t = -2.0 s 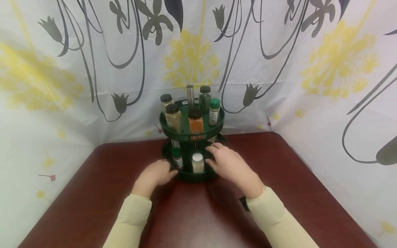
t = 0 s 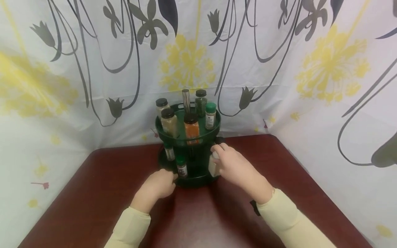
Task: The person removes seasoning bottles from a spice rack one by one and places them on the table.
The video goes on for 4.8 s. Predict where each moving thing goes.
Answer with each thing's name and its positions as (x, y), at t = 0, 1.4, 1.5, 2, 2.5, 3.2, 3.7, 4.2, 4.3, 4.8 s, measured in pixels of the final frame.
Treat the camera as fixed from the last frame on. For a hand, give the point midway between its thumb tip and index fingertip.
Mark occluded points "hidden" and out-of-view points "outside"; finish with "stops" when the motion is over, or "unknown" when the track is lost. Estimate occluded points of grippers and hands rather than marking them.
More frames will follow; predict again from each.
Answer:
white-capped jar of pale seasoning: (215, 165) (231, 188) (230, 189) (229, 193) stops
green-capped bottle of dark seasoning: (182, 167) (182, 167) (182, 167) (182, 167) (182, 167) (182, 167) (187, 171) (190, 174) (192, 173) (206, 177)
left hand: (180, 182) (194, 188) (194, 188) (182, 179) (172, 177) (167, 170) (166, 172) unknown
right hand: (219, 159) (238, 179) (236, 179) (231, 176) (218, 169) (193, 160) (194, 164) (197, 165) (198, 163) (210, 163)

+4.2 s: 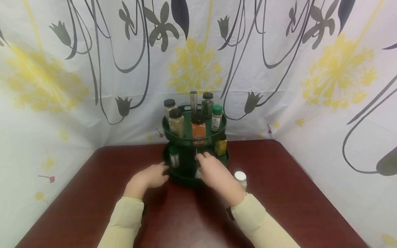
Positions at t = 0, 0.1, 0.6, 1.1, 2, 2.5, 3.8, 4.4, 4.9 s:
green-capped bottle of dark seasoning: (198, 171) (200, 170) (214, 174) (218, 184) (218, 189) (218, 189) (216, 194) stops
green-capped bottle with white label: (174, 158) (174, 158) (174, 158) (174, 158) (174, 158) (174, 158) (174, 158) (192, 168) (194, 170)
right hand: (201, 165) (203, 163) (215, 164) (219, 178) (219, 183) (217, 182) (205, 170) (198, 167) (201, 167)

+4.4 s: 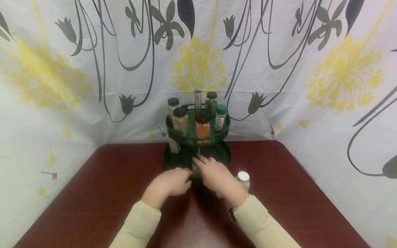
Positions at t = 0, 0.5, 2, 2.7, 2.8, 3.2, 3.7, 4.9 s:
green-capped bottle with white label: (196, 167) (198, 169) (201, 168) (197, 182) (197, 184) (198, 189) stops
left hand: (195, 179) (177, 173) stops
right hand: (201, 166) (204, 167) (203, 163) (197, 177) (197, 179) (198, 184) stops

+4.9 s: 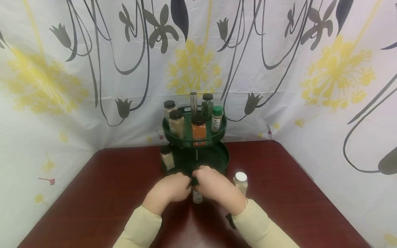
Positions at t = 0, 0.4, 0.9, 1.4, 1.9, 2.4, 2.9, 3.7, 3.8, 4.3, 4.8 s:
left hand: (193, 190) (184, 184) (173, 179) (181, 185) (191, 186) (172, 163) (167, 167) (168, 172) (168, 173) (171, 179) (175, 182)
right hand: (198, 186) (198, 186) (195, 181) (195, 178) (196, 178) (196, 177) (196, 177) (195, 177) (195, 176) (193, 171) (191, 170)

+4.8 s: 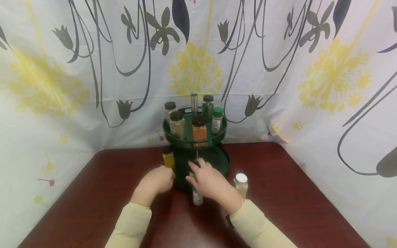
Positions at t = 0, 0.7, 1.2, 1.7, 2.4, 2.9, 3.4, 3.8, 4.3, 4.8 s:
black-capped jar of beige powder: (193, 174) (195, 171) (187, 170) (179, 188) (176, 197) stops
left hand: (176, 183) (177, 184) (176, 184) (173, 181) (168, 173) (167, 177) (169, 179) (169, 181) (171, 182) (159, 178)
right hand: (191, 171) (198, 169) (194, 167) (180, 180) (174, 187) (175, 184) (188, 176) (197, 172) stops

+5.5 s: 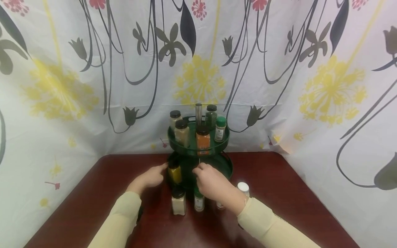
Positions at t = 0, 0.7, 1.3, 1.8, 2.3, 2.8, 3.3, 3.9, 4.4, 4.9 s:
black-capped jar of yellow powder: (175, 172) (175, 172) (175, 172) (175, 172) (175, 172) (175, 172) (175, 172) (199, 182) (197, 181) (184, 177)
left hand: (169, 169) (167, 173) (168, 176) (169, 180) (171, 184) (172, 186) (169, 182) stops
right hand: (199, 176) (200, 177) (202, 175) (202, 174) (199, 173) (198, 172) (193, 173) (196, 176) (196, 176) (187, 173)

